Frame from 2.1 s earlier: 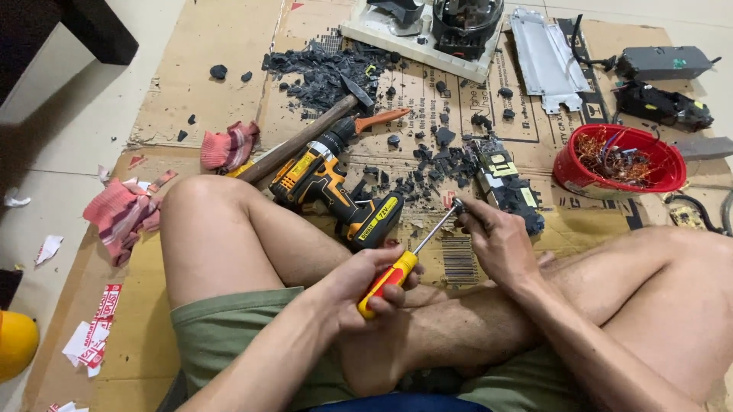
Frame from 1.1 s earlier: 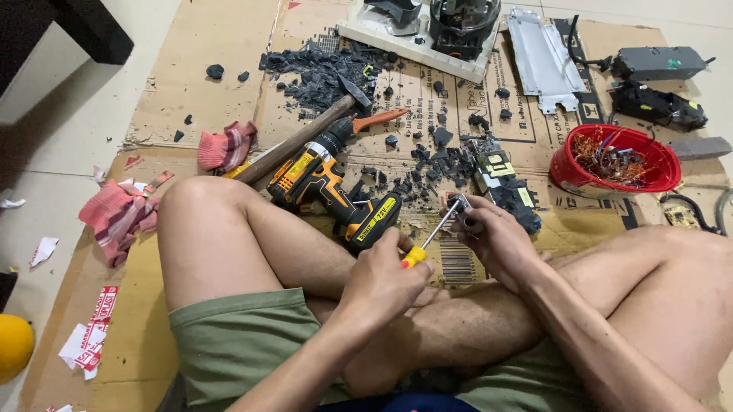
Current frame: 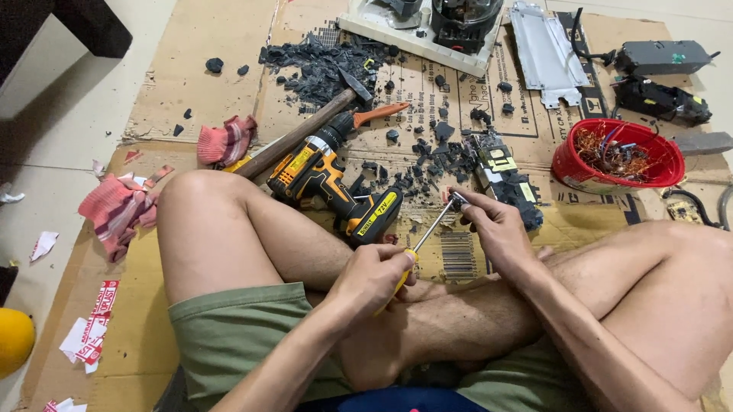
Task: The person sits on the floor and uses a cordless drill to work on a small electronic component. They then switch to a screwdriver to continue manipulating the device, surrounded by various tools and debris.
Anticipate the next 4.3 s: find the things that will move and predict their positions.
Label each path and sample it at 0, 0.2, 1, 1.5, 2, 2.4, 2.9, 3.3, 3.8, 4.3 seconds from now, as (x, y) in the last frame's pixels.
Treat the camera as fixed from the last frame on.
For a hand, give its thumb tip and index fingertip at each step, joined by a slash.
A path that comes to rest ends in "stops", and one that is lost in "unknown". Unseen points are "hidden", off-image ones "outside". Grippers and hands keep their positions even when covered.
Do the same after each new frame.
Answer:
yellow and red screwdriver: (410, 255) (410, 256) (404, 234) (404, 255) (408, 251) (416, 224) (413, 250) (411, 249) (392, 213) (430, 244)
small metal plate with hole: (462, 203) (459, 202) (464, 200) (457, 205) (463, 199) (468, 195) (463, 198) (464, 196) (462, 219) (461, 220)
left hand: (413, 262)/(415, 263) (413, 261)/(420, 277) (410, 248)/(392, 251) (412, 244)/(408, 261) (413, 244)/(418, 256) (418, 240)/(405, 235) (426, 249)/(404, 253) (411, 235)/(414, 254) (406, 224)/(392, 215) (423, 251)/(424, 245)
right hand: (462, 205)/(449, 186) (465, 209)/(450, 188) (476, 200)/(458, 195) (462, 213)/(449, 202) (472, 209)/(458, 196) (475, 207)/(464, 193) (472, 208)/(458, 193) (473, 208)/(457, 195) (462, 208)/(455, 209) (465, 203)/(454, 212)

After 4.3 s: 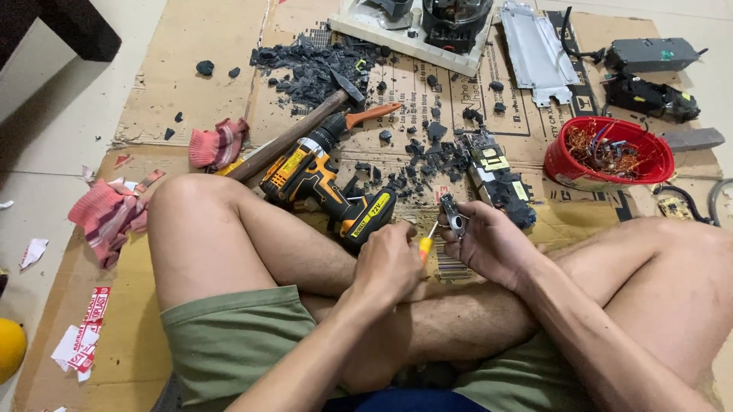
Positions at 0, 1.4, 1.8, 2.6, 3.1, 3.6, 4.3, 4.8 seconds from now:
yellow and red screwdriver: (425, 245) (422, 232) (423, 233) (407, 250) (407, 250) (418, 253) (422, 259) (416, 243)
small metal plate with hole: (455, 220) (462, 221) (496, 189) (472, 213) (470, 214) (460, 216) (465, 210) (462, 203)
small black electronic component: (447, 204) (455, 205) (490, 175) (460, 204) (458, 206) (454, 216) (459, 206) (458, 205)
left hand: (417, 251)/(418, 245) (428, 252)/(419, 247) (418, 239)/(415, 246) (407, 259)/(406, 257) (406, 256)/(406, 254) (417, 263)/(413, 253) (415, 253)/(419, 250) (416, 250)/(419, 246)
right hand: (459, 203)/(448, 212) (465, 207)/(460, 203) (500, 159)/(483, 178) (468, 205)/(461, 210) (465, 215)/(467, 213) (460, 204)/(458, 221) (469, 197)/(465, 210) (438, 206)/(451, 210)

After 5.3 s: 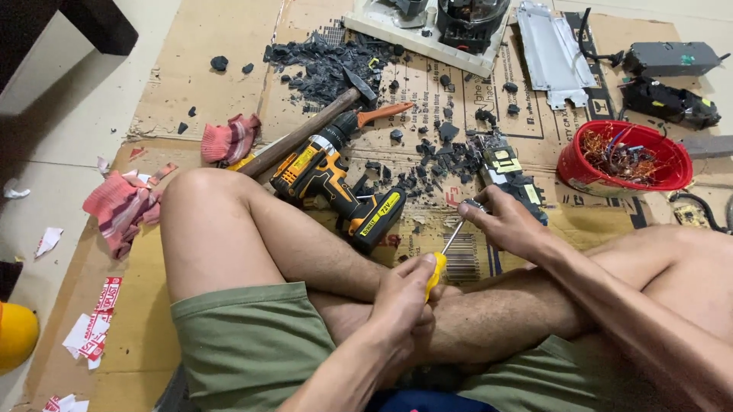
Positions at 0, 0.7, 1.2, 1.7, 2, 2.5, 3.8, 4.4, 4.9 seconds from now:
yellow and red screwdriver: (439, 261) (411, 243) (414, 221) (420, 218) (432, 231) (440, 262) stops
small metal plate with hole: (476, 206) (453, 221) (451, 197) stops
small black electronic component: (470, 205) (448, 126) (444, 117) (454, 120) (462, 216) (428, 233) (429, 240) (430, 235) (436, 231)
left hand: (431, 253)/(440, 257) (414, 244)/(411, 235) (416, 234)/(410, 227) (421, 239)/(412, 233) (432, 240)/(427, 228) (427, 234)/(421, 233) (435, 248)/(424, 243) (428, 245)/(424, 239) (431, 244)/(430, 234)
right hand: (460, 207)/(473, 207) (448, 226)/(449, 223) (447, 140)/(448, 128) (464, 129)/(466, 125) (464, 213)/(455, 200) (436, 232)/(437, 221) (435, 243)/(441, 231) (432, 237)/(432, 233) (435, 236)/(436, 235)

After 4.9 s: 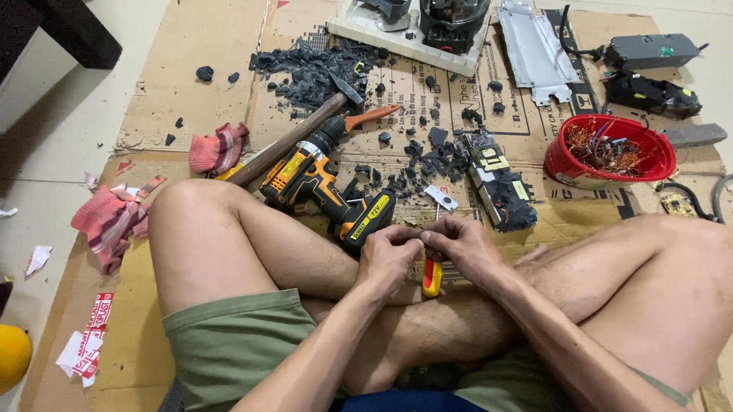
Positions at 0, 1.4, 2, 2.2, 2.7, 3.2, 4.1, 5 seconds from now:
right hand: (424, 236)/(425, 236) (419, 235)/(421, 251) (422, 236)/(422, 230) (423, 237)/(422, 232) (426, 234)/(429, 238) (424, 237)/(428, 241) (423, 238)/(422, 228) (433, 228)/(432, 220)

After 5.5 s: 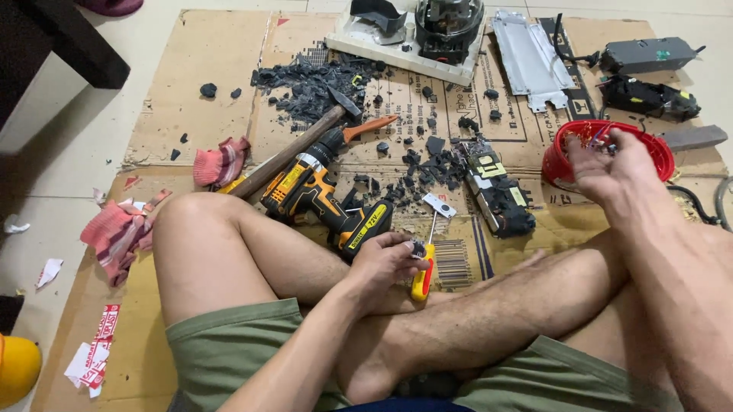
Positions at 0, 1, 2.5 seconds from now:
left hand: (413, 243)/(414, 240) (428, 248)/(421, 239) (429, 252)/(423, 237)
right hand: (602, 136)/(593, 138) (436, 232)/(437, 229) (435, 227)/(436, 241)

